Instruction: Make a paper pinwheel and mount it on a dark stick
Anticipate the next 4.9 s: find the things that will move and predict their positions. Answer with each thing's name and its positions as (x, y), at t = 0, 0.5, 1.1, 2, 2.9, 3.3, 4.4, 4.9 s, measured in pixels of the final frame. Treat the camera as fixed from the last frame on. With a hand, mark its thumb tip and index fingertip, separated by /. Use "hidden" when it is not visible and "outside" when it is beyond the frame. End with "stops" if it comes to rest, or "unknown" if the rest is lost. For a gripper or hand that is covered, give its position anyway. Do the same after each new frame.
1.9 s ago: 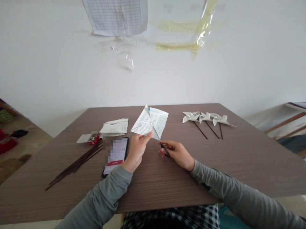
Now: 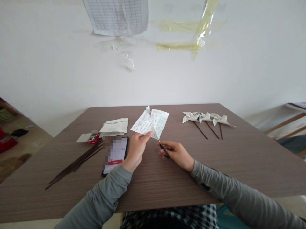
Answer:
printed paper square with diagonal cuts: (150, 123) (146, 121) (159, 133) (163, 127) (163, 130) (161, 128) (153, 123) (149, 122)
black-handled scissors: (161, 144) (166, 142) (175, 131) (176, 134) (176, 135) (175, 135) (174, 133) (167, 141)
left hand: (155, 130)/(153, 132) (149, 129)/(147, 130) (155, 140)/(154, 139) (156, 135)/(155, 136) (157, 136)/(155, 135) (157, 139)/(157, 141) (152, 135)/(151, 136) unknown
right hand: (156, 151)/(156, 148) (164, 148)/(161, 142) (172, 135)/(172, 130) (171, 135)/(175, 131) (170, 135)/(174, 130) (168, 135)/(174, 131) (168, 136)/(169, 132) (162, 143)/(162, 145)

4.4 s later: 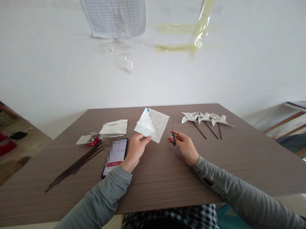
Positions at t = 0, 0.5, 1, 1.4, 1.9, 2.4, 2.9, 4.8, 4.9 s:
printed paper square with diagonal cuts: (152, 124) (148, 122) (144, 121) (144, 121) (143, 120) (144, 120) (144, 120) hidden (146, 121)
black-handled scissors: (173, 134) (167, 142) (164, 146) (164, 146) stops
right hand: (167, 136)/(169, 132) (162, 143)/(162, 145) (160, 151)/(160, 151) (160, 151)/(159, 150) stops

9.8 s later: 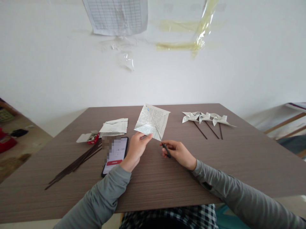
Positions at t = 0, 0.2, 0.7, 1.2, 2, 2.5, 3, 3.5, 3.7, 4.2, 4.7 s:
printed paper square with diagonal cuts: (152, 122) (152, 121) (150, 123) (149, 128) (154, 138) (157, 140) (159, 142) stops
black-handled scissors: (162, 142) (162, 143) (163, 147) (169, 151) (173, 141) (173, 136) (169, 135) (165, 144) (166, 144) (163, 142) (159, 142)
left hand: (153, 134)/(148, 141) (152, 134)/(148, 141) (150, 133)/(150, 136) (145, 137)/(147, 139) (146, 144)/(143, 141) (151, 148)/(156, 141) (155, 149)/(159, 143) (156, 150)/(158, 144) (156, 149)/(158, 144) (158, 149)/(160, 144) (158, 148)/(160, 150)
right hand: (157, 150)/(157, 148) (156, 151)/(158, 148) (156, 154)/(158, 149) (169, 158)/(166, 156) (170, 142)/(168, 139) (172, 140)/(169, 136) (171, 139)/(169, 139) (170, 145)/(168, 148) (175, 144)/(167, 144) (175, 143)/(171, 145) (168, 143)/(164, 145)

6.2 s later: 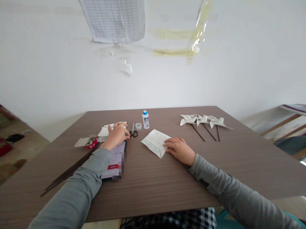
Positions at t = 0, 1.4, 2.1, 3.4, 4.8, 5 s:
printed paper square with diagonal cuts: (156, 142) (153, 146) (150, 147) (156, 147) (159, 147) (159, 147)
glue bottle with blue top: (146, 120) (146, 120) (143, 119) (167, 129) (174, 127) (170, 129)
left hand: (127, 136)/(129, 138) (147, 153)/(152, 145) (142, 155)/(146, 146) (151, 154)/(157, 152) (158, 163)/(160, 151) (158, 163)/(161, 152)
right hand: (166, 149)/(161, 147) (161, 140)/(157, 138) (142, 124)/(142, 115) (164, 132)/(169, 130) (165, 130)/(165, 132) (163, 132)/(166, 136)

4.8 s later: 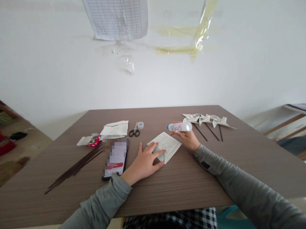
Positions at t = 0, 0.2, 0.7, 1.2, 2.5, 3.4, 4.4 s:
glue bottle with blue top: (180, 127) (176, 129) (168, 133) (168, 135) (168, 135) hidden (176, 127)
right hand: (171, 130)/(170, 132) (169, 132)/(171, 135) (161, 139)/(167, 139) (161, 140)/(168, 141) (161, 141)/(167, 142) unknown

